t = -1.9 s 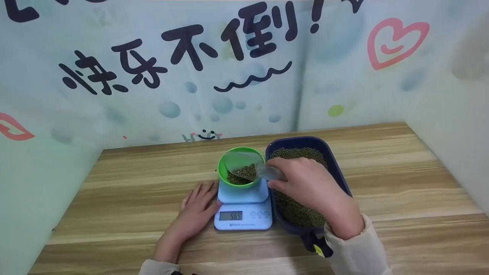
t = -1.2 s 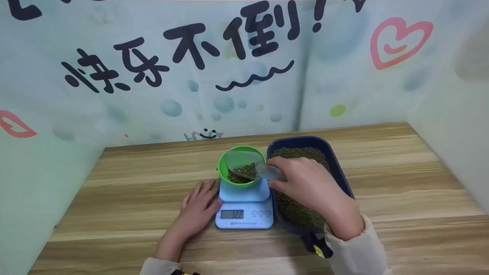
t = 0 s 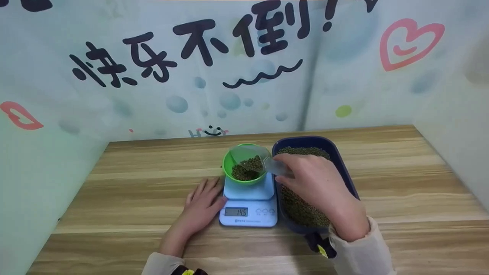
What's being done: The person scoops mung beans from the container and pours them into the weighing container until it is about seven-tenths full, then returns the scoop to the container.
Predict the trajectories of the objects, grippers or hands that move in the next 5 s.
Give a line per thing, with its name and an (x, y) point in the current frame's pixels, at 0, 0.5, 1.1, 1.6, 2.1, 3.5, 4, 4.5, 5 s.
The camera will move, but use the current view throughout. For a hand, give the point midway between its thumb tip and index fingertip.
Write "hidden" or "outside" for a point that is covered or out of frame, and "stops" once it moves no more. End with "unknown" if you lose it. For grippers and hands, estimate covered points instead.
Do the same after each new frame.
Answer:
translucent plastic scoop: (261, 160) (261, 155) (263, 148) (301, 149) (319, 167) (311, 178) (313, 188) (307, 182) (306, 181)
right hand: (274, 164) (277, 162) (285, 156) (327, 158) (348, 166) (317, 165) (321, 169) (314, 168) (313, 168)

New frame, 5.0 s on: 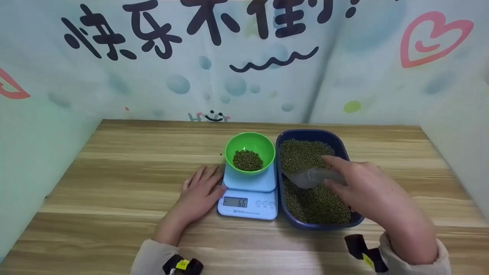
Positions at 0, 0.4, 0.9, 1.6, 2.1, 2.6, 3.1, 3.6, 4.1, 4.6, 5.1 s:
translucent plastic scoop: (313, 177) (311, 177) (311, 177) (309, 177) (308, 177) (308, 177) (307, 177) (305, 177) stops
right hand: (321, 165) (320, 165) (319, 165) (313, 166) (308, 168) (309, 168) (309, 168) (305, 170) stops

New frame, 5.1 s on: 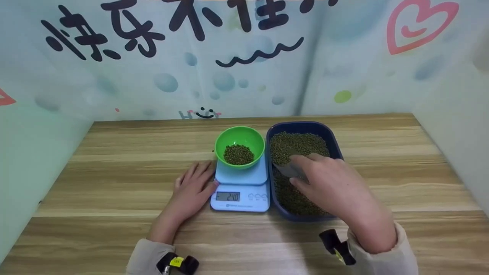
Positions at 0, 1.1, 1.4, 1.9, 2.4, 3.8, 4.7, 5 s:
translucent plastic scoop: (290, 170) (295, 166) (295, 166) (299, 165) (301, 164) (302, 165) (304, 176) (303, 178)
right hand: (290, 165) (296, 163) (301, 162) (305, 165) (311, 161) (311, 156) (306, 158) (305, 161)

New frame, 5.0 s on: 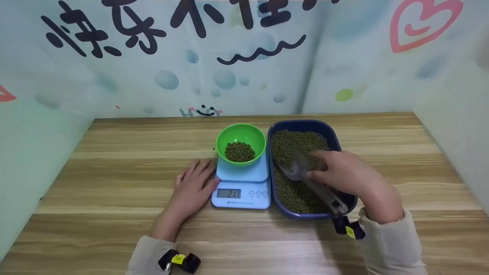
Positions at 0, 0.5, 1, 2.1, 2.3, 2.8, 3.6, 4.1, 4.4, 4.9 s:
translucent plastic scoop: (304, 176) (305, 174) (303, 173) (323, 156) (322, 155) (304, 146) (280, 138) (275, 136) (270, 134) (264, 136)
right hand: (306, 160) (303, 169) (303, 173) (324, 161) (325, 159) (308, 152) (292, 140) (290, 134) (283, 131) (278, 130)

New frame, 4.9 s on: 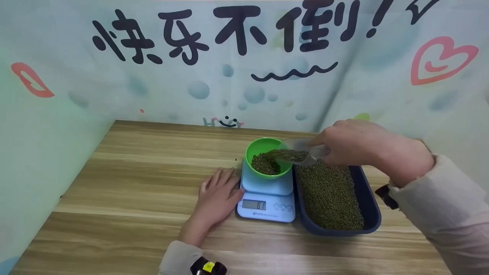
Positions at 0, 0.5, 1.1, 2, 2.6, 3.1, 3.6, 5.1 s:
translucent plastic scoop: (301, 152) (297, 151) (303, 154) (377, 213) (362, 207) (346, 197) (327, 189) (322, 182)
right hand: (315, 147) (313, 146) (319, 153) (404, 222) (378, 199) (356, 196) (337, 188) (336, 189)

